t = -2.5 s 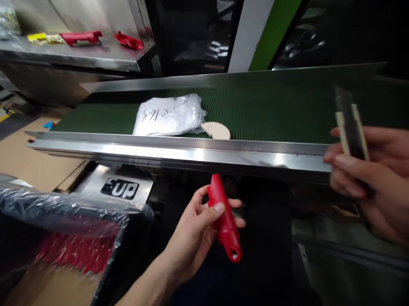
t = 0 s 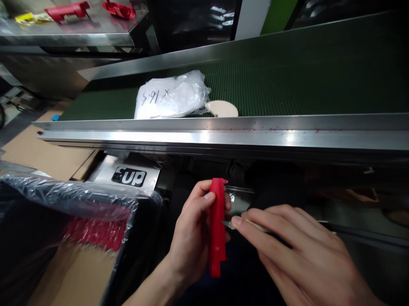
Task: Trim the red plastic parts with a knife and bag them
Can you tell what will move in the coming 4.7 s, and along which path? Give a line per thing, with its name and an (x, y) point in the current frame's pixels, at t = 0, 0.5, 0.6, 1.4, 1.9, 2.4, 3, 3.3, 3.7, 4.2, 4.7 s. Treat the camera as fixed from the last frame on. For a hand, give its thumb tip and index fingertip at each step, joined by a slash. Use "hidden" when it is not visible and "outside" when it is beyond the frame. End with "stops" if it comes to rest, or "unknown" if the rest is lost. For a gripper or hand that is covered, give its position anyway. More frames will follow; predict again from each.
cream-handled utility knife: (256, 226) (255, 243) (254, 244) (266, 208) (256, 235) (278, 224) (267, 195) (272, 199) (276, 198) (285, 195) (271, 199)
red plastic handle shell: (217, 227) (211, 214) (210, 213) (213, 211) (211, 194) (223, 193) (217, 235) (219, 236) (219, 238) (216, 240) (217, 243)
left hand: (214, 193)/(221, 190) (207, 183)/(213, 180) (206, 181)/(211, 179) (208, 181)/(214, 180) (195, 175)/(201, 176) (199, 178)/(208, 178) (234, 207)/(228, 197) (236, 210)/(231, 199) (237, 210)/(235, 200) (236, 212)/(235, 204) (227, 213)/(239, 207)
right hand: (269, 243)/(239, 227) (260, 253)/(230, 242) (261, 254)/(231, 245) (246, 213)/(239, 206) (233, 232)/(230, 213) (251, 218)/(246, 205) (265, 207)/(242, 190) (266, 209)/(244, 194) (269, 211)/(248, 195) (285, 208)/(264, 188) (272, 215)/(247, 199)

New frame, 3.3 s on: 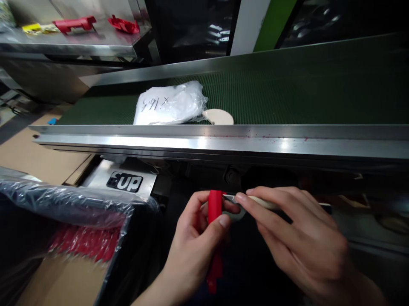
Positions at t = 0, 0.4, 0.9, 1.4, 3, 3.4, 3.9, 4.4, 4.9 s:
cream-handled utility knife: (265, 203) (270, 202) (277, 199) (264, 203) (312, 179) (250, 255) (376, 186) outside outside
red plastic handle shell: (215, 240) (215, 241) (212, 244) (212, 246) (214, 259) (203, 215) (265, 128) (288, 83) (279, 95)
left hand: (232, 214)/(227, 204) (233, 214)/(231, 204) (231, 215)/(231, 208) (223, 217)/(234, 211) (213, 216)/(227, 222) (197, 180)/(211, 176) (305, 75)/(287, 74) (297, 88)/(297, 73) (377, 64)/(360, 91)
right hand: (261, 213)/(239, 198) (264, 215)/(243, 199) (278, 212)/(257, 192) (266, 219)/(241, 203) (311, 199)/(321, 178) (250, 266)/(225, 258) (361, 197)/(356, 172) outside outside

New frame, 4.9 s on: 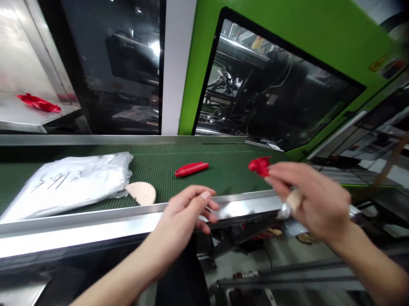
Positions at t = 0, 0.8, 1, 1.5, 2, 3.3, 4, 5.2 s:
cream-handled utility knife: (292, 202) outside outside outside outside outside outside outside
left hand: (210, 189)/(216, 195) outside outside outside outside outside outside unknown
right hand: (268, 184)/(265, 177) outside outside outside outside outside outside outside

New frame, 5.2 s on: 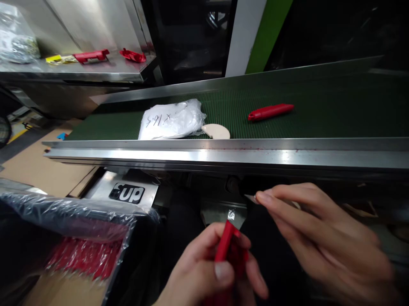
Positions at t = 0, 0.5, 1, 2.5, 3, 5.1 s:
cream-handled utility knife: (281, 202) (270, 217) (306, 188) (278, 259) (296, 218) (307, 125)
red plastic handle shell: (229, 259) (216, 277) (238, 288) (212, 208) (221, 200) hidden
left hand: (233, 268)/(249, 252) (219, 242)/(254, 265) (230, 271)/(268, 293) (197, 195)/(201, 192) (206, 203)/(206, 202) unknown
right hand: (278, 217)/(254, 199) (277, 237)/(244, 231) (295, 207)/(278, 196) (236, 234)/(231, 226) (256, 206)/(249, 189) (189, 123)/(187, 125)

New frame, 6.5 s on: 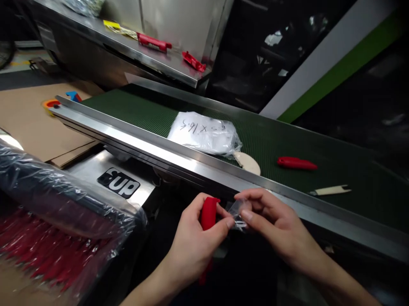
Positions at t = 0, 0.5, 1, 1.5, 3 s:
red plastic handle shell: (208, 234) (225, 236) (229, 240) (231, 269) (258, 257)
small clear plastic bag: (238, 213) (246, 228) (248, 249) (258, 252) (246, 241)
left hand: (235, 215)/(226, 214) (236, 233)/(233, 230) (233, 243)/(234, 239) (252, 256)/(240, 251) (239, 233)/(235, 237)
right hand: (245, 210)/(237, 200) (261, 237)/(251, 220) (260, 248)/(254, 254) (248, 264)/(245, 266) outside/(281, 291)

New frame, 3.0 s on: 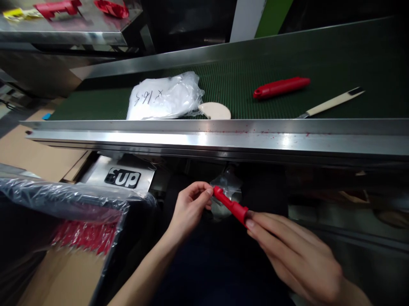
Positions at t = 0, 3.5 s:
red plastic handle shell: (281, 88) (240, 113)
left hand: (214, 189)/(214, 193) (158, 161)/(146, 133)
right hand: (270, 237)/(250, 228) (276, 106)/(261, 99)

